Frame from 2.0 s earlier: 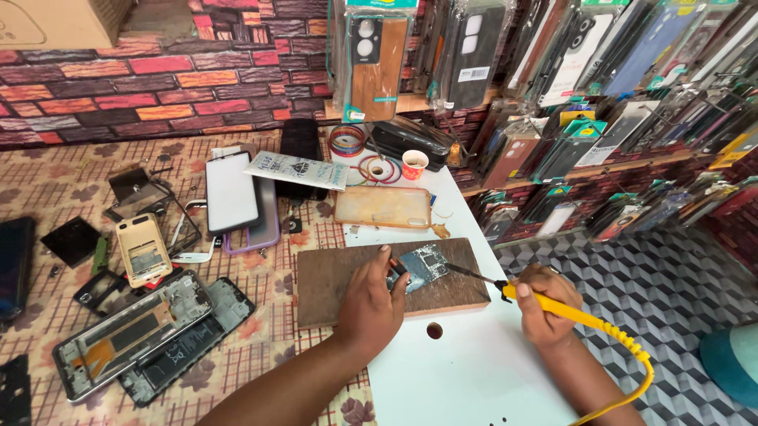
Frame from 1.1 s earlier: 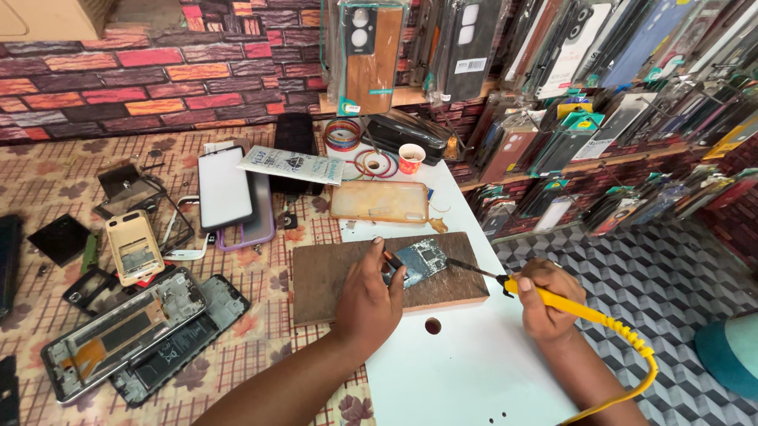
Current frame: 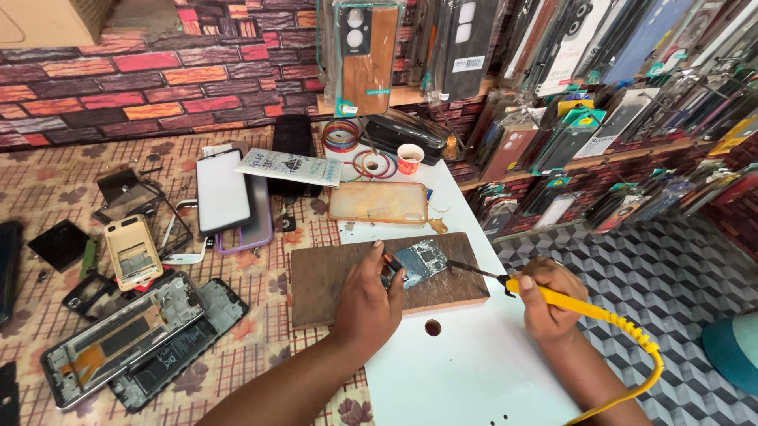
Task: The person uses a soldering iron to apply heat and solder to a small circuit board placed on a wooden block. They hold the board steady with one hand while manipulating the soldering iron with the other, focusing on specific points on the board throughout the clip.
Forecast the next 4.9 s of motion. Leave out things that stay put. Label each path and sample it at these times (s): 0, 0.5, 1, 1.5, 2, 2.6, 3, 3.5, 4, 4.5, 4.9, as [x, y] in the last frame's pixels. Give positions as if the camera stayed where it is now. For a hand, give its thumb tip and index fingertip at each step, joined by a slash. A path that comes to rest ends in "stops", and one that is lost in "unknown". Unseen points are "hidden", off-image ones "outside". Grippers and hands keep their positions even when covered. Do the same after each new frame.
right hand: [526, 276]/[531, 284] [529, 274]/[531, 280] [526, 274]/[528, 281] [526, 274]/[528, 278] [524, 273]/[528, 279] [523, 273]/[526, 278] [526, 272]/[527, 277] [524, 272]/[526, 278] [518, 270]/[520, 275] [516, 270]/[520, 277] [511, 270]/[516, 274]

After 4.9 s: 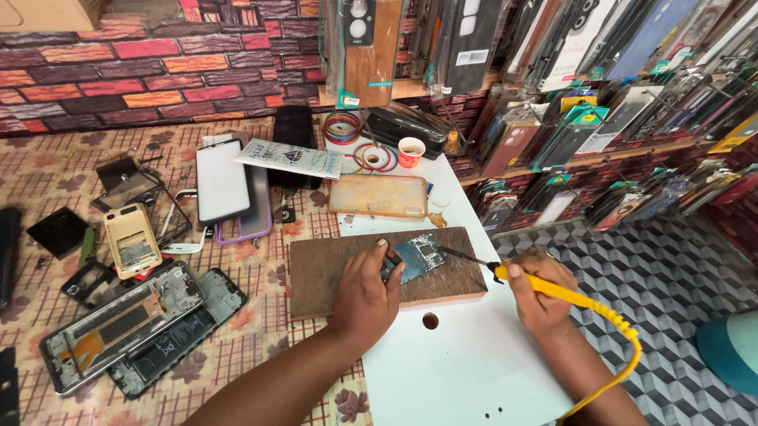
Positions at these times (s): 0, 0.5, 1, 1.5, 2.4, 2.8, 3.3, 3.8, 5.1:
yellow soldering iron: [529, 283] [525, 284] [525, 285] [521, 285] [519, 283] [517, 285] [517, 283] [517, 283] [508, 279]
right hand: [512, 265]/[517, 270] [505, 266]/[510, 272] [505, 267]/[511, 269] [500, 267]/[504, 267] [497, 267]/[502, 266] [495, 269]/[500, 270] [495, 268]/[497, 262] [495, 269]/[497, 266] [485, 272]/[492, 264]

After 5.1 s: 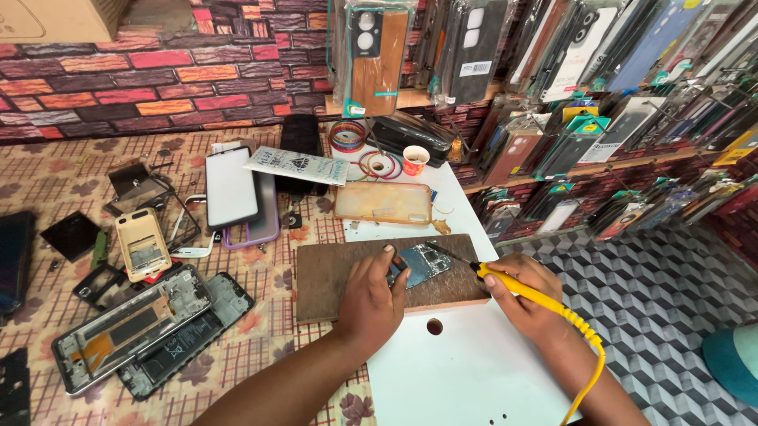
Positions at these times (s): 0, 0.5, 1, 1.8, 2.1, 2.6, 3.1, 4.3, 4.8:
yellow soldering iron: [510, 284] [513, 286] [513, 286] [515, 283] [497, 299] [500, 300] [500, 297] [503, 300] [512, 296]
right hand: [488, 276]/[494, 269] [492, 277]/[495, 268] [492, 277]/[495, 269] [493, 273]/[498, 267] [479, 289]/[485, 282] [480, 283]/[485, 280] [479, 283]/[486, 276] [483, 285]/[489, 280] [493, 280]/[500, 279]

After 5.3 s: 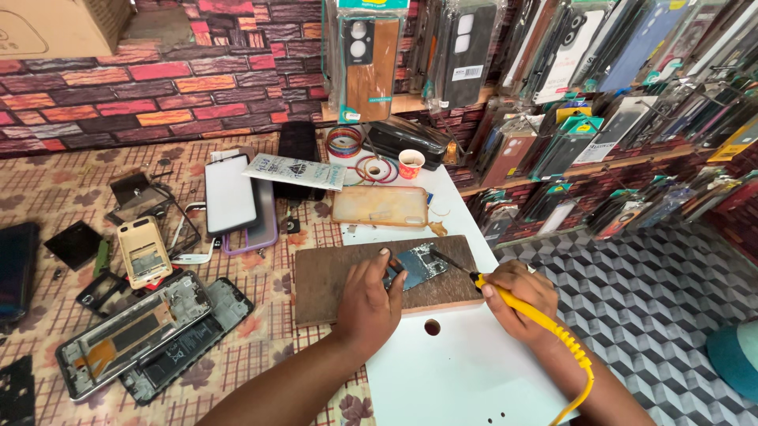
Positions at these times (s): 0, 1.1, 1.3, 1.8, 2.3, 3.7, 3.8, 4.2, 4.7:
yellow soldering iron: [505, 297] [509, 295] [509, 295] [510, 295] [520, 292] [514, 295] [514, 295] [516, 295] [524, 298]
right hand: [485, 282]/[490, 280] [490, 281]/[499, 282] [490, 281]/[498, 282] [489, 279]/[496, 279] [503, 274]/[510, 276] [497, 280]/[504, 282] [497, 280]/[502, 283] [499, 278]/[506, 283] [505, 279]/[514, 283]

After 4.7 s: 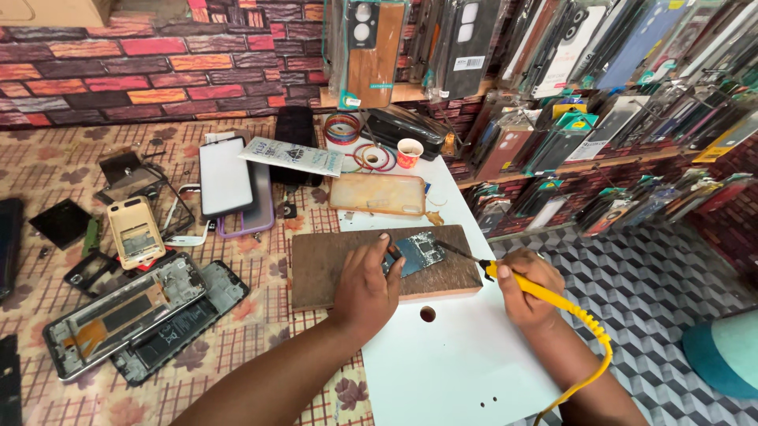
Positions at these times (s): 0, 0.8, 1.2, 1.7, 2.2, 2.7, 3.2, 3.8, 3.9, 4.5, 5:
yellow soldering iron: [519, 282] [517, 278] [517, 282] [518, 277] [504, 292] [524, 274] [523, 276] [531, 267] [531, 269] [524, 275] [520, 279]
right hand: [501, 263]/[509, 267] [502, 261]/[508, 266] [503, 264]/[509, 270] [504, 262]/[509, 265] [490, 275]/[495, 279] [512, 260]/[514, 264] [507, 259]/[511, 265] [522, 252]/[520, 258] [523, 254]/[520, 259] [510, 259]/[512, 265] [506, 264]/[511, 270]

